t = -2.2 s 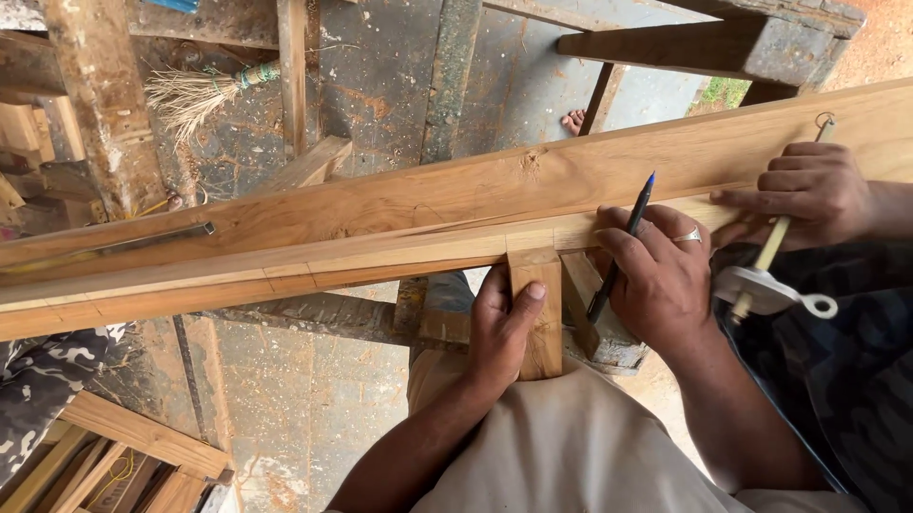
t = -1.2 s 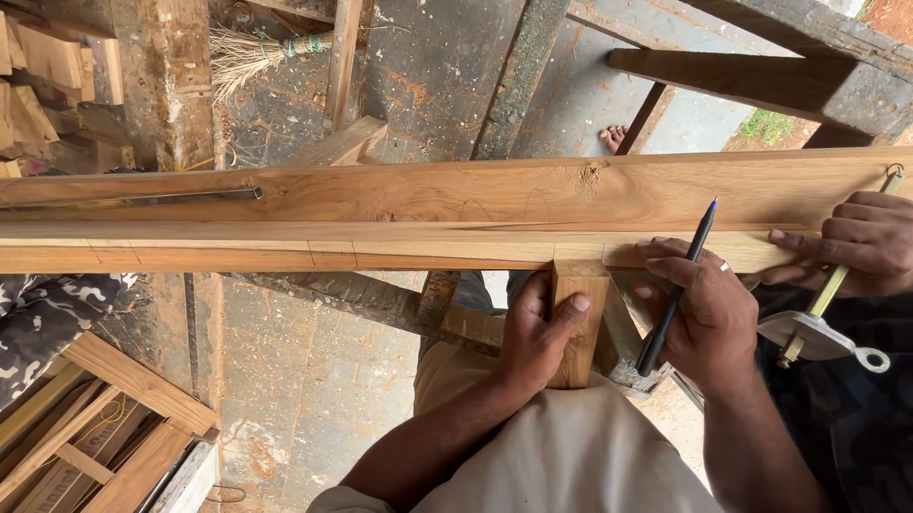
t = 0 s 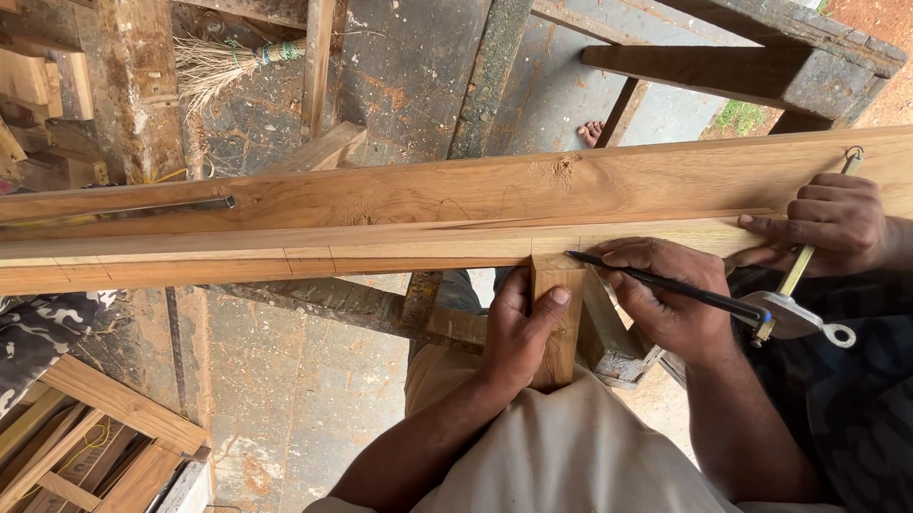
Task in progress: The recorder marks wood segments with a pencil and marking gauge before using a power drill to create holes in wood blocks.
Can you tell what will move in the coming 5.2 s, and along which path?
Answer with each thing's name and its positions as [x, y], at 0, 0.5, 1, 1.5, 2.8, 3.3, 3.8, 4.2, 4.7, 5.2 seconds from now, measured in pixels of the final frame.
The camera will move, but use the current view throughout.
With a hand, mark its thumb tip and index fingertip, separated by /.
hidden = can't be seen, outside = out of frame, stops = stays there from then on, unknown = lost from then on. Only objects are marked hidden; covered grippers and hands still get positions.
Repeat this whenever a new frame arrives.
black pen with blue ends: [668, 285] [669, 281] [667, 283] [651, 273] [642, 269] [751, 289] [369, 407] [150, 356] [26, 329] outside
short wood block: [556, 325] [556, 326] [557, 325] [555, 324] [555, 323] [539, 345] [310, 396] [106, 342] [17, 324] outside
left hand: [563, 290]/[562, 269] [562, 291]/[561, 271] [562, 290]/[561, 272] [560, 290]/[560, 273] [559, 289]/[557, 268] [537, 306]/[538, 280] [264, 414]/[286, 376] [19, 372]/outside outside outside
right hand: [617, 275]/[613, 260] [612, 274]/[611, 257] [613, 272]/[611, 257] [599, 272]/[597, 259] [589, 271]/[590, 253] [665, 276]/[661, 272] [379, 433]/[356, 383] [173, 391]/[155, 343] [43, 367]/[56, 325] outside

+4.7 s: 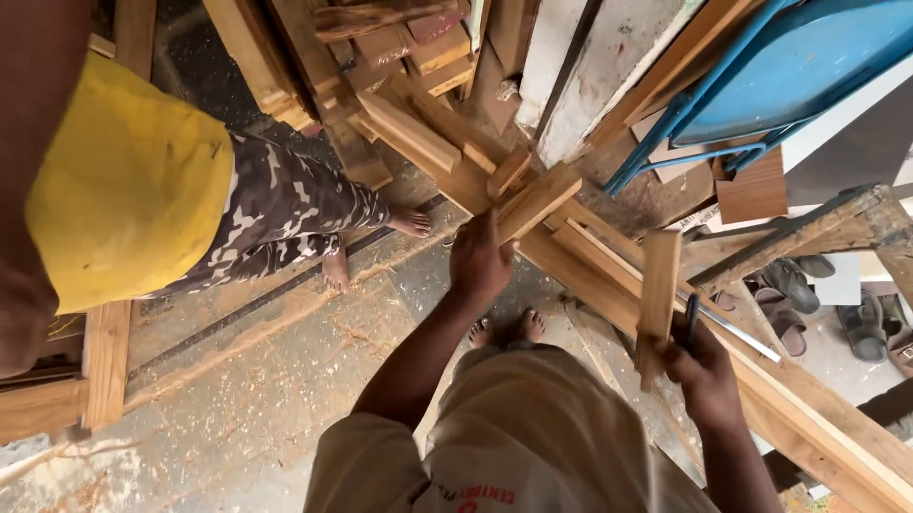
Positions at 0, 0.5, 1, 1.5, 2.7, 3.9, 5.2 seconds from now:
black pen with blue ends: [689, 321] [616, 229] [613, 210] [565, 236] hidden hidden hidden
short wood block: [656, 306] [606, 217] [599, 200] [542, 223] hidden hidden hidden
short wood block: [532, 205] [567, 234] [559, 211] [509, 254] hidden hidden hidden
short wood block: [409, 131] [409, 131] [415, 147] [451, 309] [242, 179] [103, 180] outside
flat metal drill bit: hidden hidden hidden hidden [203, 52] [350, 229] [334, 153]
left hand: [516, 243]/[495, 208] [533, 270]/[536, 251] [416, 148]/[369, 135] [450, 341]/[445, 270] [195, 188]/[239, 178] [223, 261]/[188, 278] [158, 357]/[211, 279]
right hand: [660, 344]/[657, 323] [587, 274]/[571, 245] [569, 249]/[564, 214] [533, 295]/[515, 261] [353, 174]/[341, 136] [246, 288]/[198, 247] [290, 234]/[274, 245]

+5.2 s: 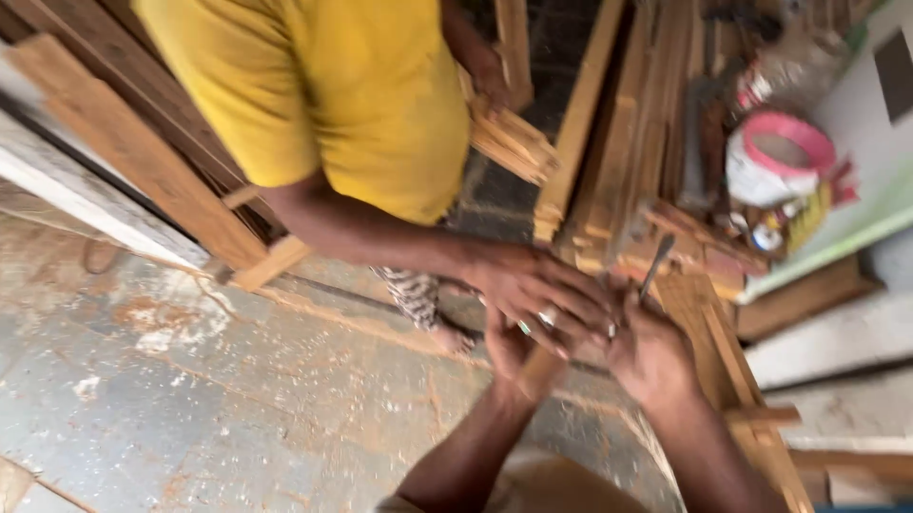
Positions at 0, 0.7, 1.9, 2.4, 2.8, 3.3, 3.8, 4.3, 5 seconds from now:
square metal tube: hidden hidden outside outside outside outside outside outside [745, 410]
flat metal drill bit: [653, 268] [658, 376] outside outside outside outside outside outside [836, 367]
left hand: [498, 287]/[567, 274] [596, 357]/[620, 364] outside outside outside outside outside outside [735, 427]/[759, 396]
right hand: [643, 293]/[623, 290] [693, 398]/[665, 381] outside outside outside outside outside outside [838, 378]/[825, 362]

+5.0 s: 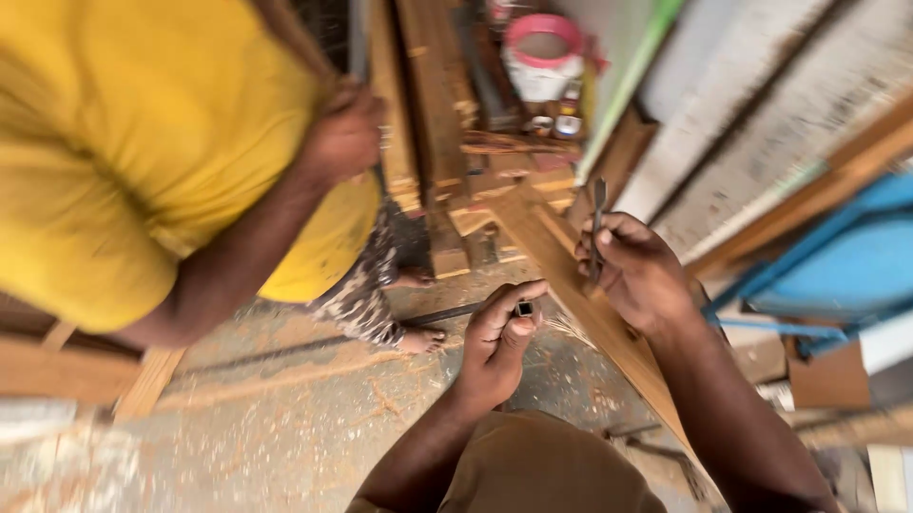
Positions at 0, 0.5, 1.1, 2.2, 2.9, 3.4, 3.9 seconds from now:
square metal tube: [524, 309] [404, 288] [396, 255] [497, 303] [513, 284] hidden hidden
flat metal drill bit: [596, 228] [425, 186] [382, 72] hidden hidden hidden hidden
left hand: [531, 325]/[544, 286] [417, 302]/[421, 273] [407, 270]/[417, 247] [424, 262]/[427, 250] [394, 222]/[387, 204] [216, 41]/[162, 48] [242, 57]/[289, 45]
right hand: [605, 235]/[592, 227] [433, 186]/[426, 186] [460, 304]/[453, 289] [570, 355]/[565, 351] [575, 380]/[567, 367] unknown

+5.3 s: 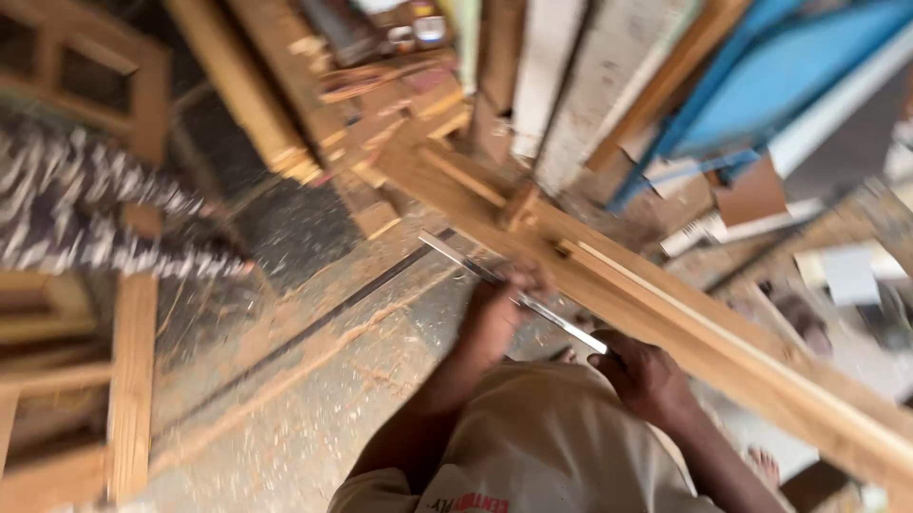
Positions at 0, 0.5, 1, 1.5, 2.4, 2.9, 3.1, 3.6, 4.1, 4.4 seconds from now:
square metal tube: [516, 295] [397, 353] [293, 267] [237, 319] [173, 210] [142, 157] [149, 153] [126, 351] [126, 353] outside
wooden marking gauge: [502, 197] [495, 201] [426, 137] [252, 64] outside outside outside hidden hidden hidden
left hand: [502, 270]/[518, 261] [369, 344]/[370, 343] [288, 278]/[284, 273] [248, 323]/[247, 342] unknown
right hand: [593, 357]/[595, 333] [512, 234]/[512, 192] [448, 175]/[455, 146] [281, 94]/[285, 65] outside [257, 19]/[262, 2] [236, 115]/[237, 108] [288, 136]/[290, 127] [175, 187]/[182, 182] [73, 254]/[80, 239]

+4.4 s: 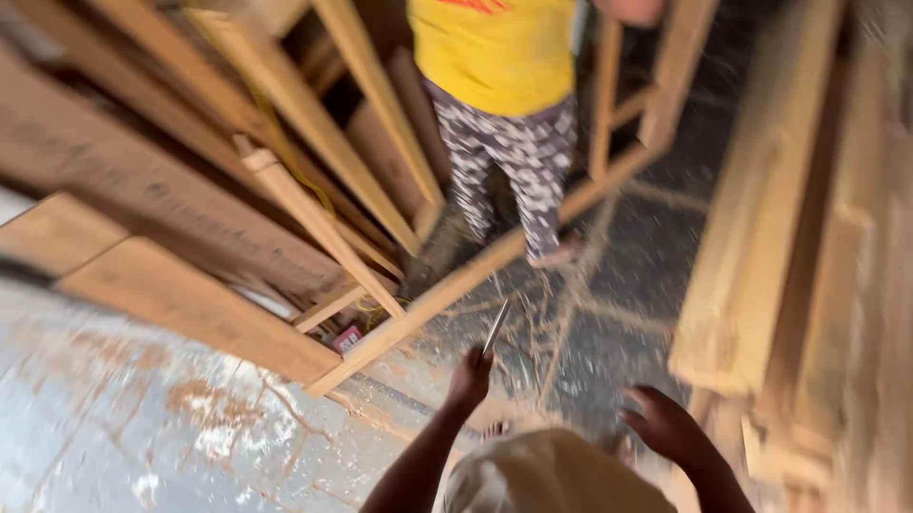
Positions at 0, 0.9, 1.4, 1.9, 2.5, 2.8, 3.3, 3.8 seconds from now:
square metal tube: [494, 332] [650, 430] [705, 444] [717, 420] [743, 273] [782, 159] [729, 62] [692, 35]
left hand: [492, 355]/[487, 356] [636, 351]/[643, 350] [665, 324]/[679, 337] [660, 303]/[673, 304] [755, 214]/[759, 221] [781, 168]/[795, 155] [749, 55]/[737, 63] [707, 25]/[697, 34]
right hand: [624, 410]/[628, 387] outside outside outside [752, 350]/[756, 345] [756, 265]/[755, 259] [753, 109]/[741, 104] [691, 64]/[672, 61]

